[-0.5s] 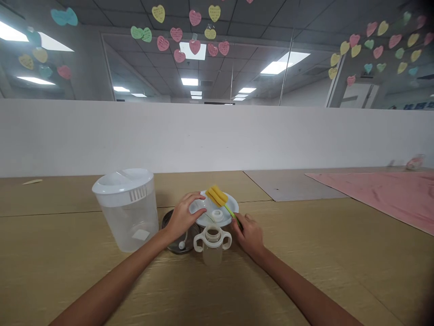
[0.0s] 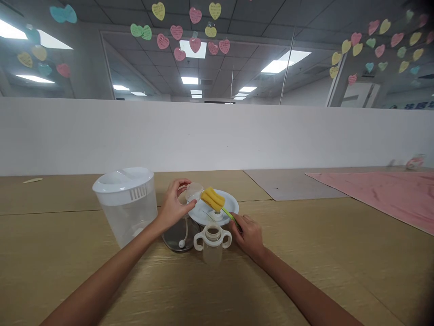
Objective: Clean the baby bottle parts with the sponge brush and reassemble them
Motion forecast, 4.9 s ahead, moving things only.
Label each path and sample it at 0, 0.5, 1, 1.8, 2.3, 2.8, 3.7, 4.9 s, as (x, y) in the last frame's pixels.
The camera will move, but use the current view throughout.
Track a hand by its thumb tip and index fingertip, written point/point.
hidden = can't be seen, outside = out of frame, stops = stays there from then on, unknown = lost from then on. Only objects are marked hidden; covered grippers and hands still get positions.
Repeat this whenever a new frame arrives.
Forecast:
yellow sponge brush with green handle: (218, 206) (212, 211) (213, 212) (222, 201) (221, 200) (222, 199) (221, 201) (227, 197)
clear dome bottle cap: (193, 194) (192, 203) (198, 207) (183, 212) (175, 215) stops
left hand: (195, 199)/(191, 185) (199, 202)/(198, 191) (205, 206)/(206, 197) (171, 217)/(184, 209) (204, 215)/(211, 215) (204, 219)/(213, 220) (208, 215)/(213, 212) (192, 200)/(196, 195)

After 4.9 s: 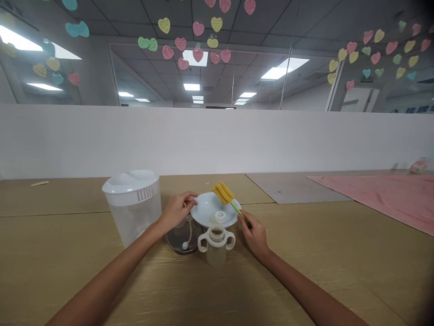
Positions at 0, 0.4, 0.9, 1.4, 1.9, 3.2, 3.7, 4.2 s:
left hand: (196, 201)/(199, 197) (212, 206)/(215, 206) (218, 206)/(222, 204) (211, 221)/(217, 215) (213, 204)/(214, 200) unknown

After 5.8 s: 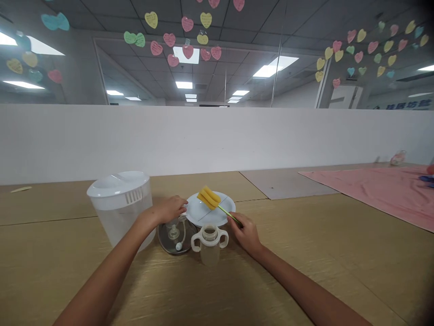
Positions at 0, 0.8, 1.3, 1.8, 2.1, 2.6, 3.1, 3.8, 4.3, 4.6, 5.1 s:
yellow sponge brush with green handle: (215, 204) (214, 204) (215, 205) (221, 199) (245, 193) (239, 197) (236, 191) (235, 185) (208, 202) (209, 210) (210, 204)
baby bottle with white handles: (210, 244) (210, 244) (210, 244) (210, 244) (210, 244) (210, 244) (211, 245) (206, 200) (189, 189) (191, 192) (187, 186)
white bottle collar ring: (183, 208) (171, 231) (171, 235) stops
left hand: (186, 208)/(188, 210) (177, 237)/(181, 225) (176, 239)/(183, 228) (170, 229)/(178, 230) (170, 228)/(179, 228) (182, 219)/(180, 221) (217, 257)/(223, 232) (215, 209)/(204, 189) (191, 194)/(195, 183) (203, 199)/(208, 196) (198, 192)/(202, 190)
right hand: (230, 219)/(226, 217) (230, 219)/(226, 217) (230, 219)/(225, 217) (233, 216)/(229, 214) (246, 210)/(246, 203) (243, 213)/(242, 207) (243, 212)/(241, 205) (242, 213)/(241, 205) (232, 224)/(222, 216) (230, 228)/(220, 222) (233, 224)/(224, 217)

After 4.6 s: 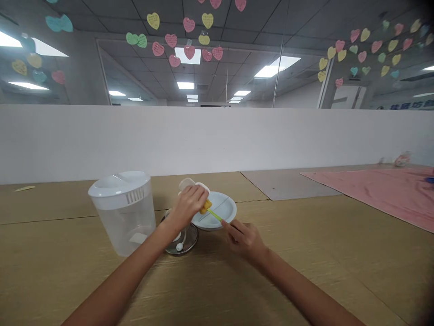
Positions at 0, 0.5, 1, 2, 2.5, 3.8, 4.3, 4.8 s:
yellow sponge brush with green handle: (210, 210) (211, 205) (235, 196) (236, 202) (234, 204) (232, 198) stops
baby bottle with white handles: (192, 192) (188, 187) (189, 191) (211, 257) (206, 259) (205, 254) (207, 242) (208, 242)
left hand: (204, 199)/(209, 196) (199, 192)/(203, 190) (196, 195)/(196, 176) (216, 266)/(228, 233) (218, 264)/(223, 225) (179, 227)/(183, 223) (178, 221)/(182, 221) unknown
right hand: (231, 228)/(221, 222) (234, 225)/(225, 217) (246, 215)/(242, 207) (243, 216)/(242, 211) (237, 223)/(235, 218) (213, 259)/(211, 237) (215, 244)/(215, 228) (220, 238)/(218, 228)

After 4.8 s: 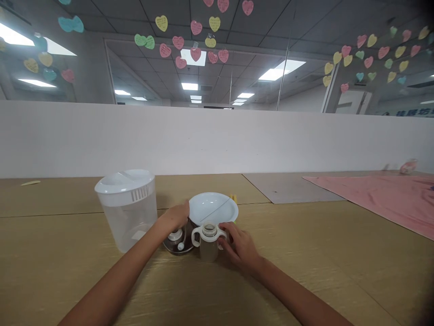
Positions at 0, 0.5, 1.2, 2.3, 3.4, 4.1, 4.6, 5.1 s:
bottle straw with white weight ball: (184, 236) (184, 236) (178, 219) (205, 207) stops
right hand: (221, 239)/(219, 229) (231, 226)/(226, 221) (238, 218)/(234, 215) (237, 217)/(233, 216) (223, 199)/(223, 197) (219, 198)/(219, 195) (222, 194)/(223, 192) (223, 204)/(223, 203)

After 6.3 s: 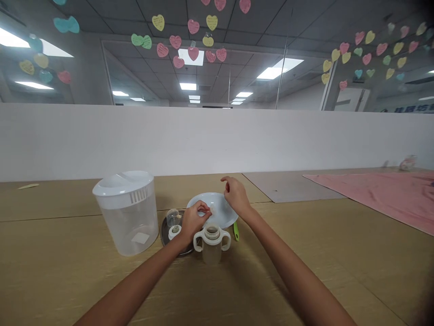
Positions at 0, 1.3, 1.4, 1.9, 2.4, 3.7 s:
thin wire straw brush: (220, 199) (213, 189) (217, 187) (217, 189) (221, 187) (211, 187)
right hand: (230, 191)/(221, 181) (217, 180)/(212, 185) (223, 177)/(217, 181) (218, 179)/(213, 182) (229, 176)/(223, 178) (209, 203)/(206, 203)

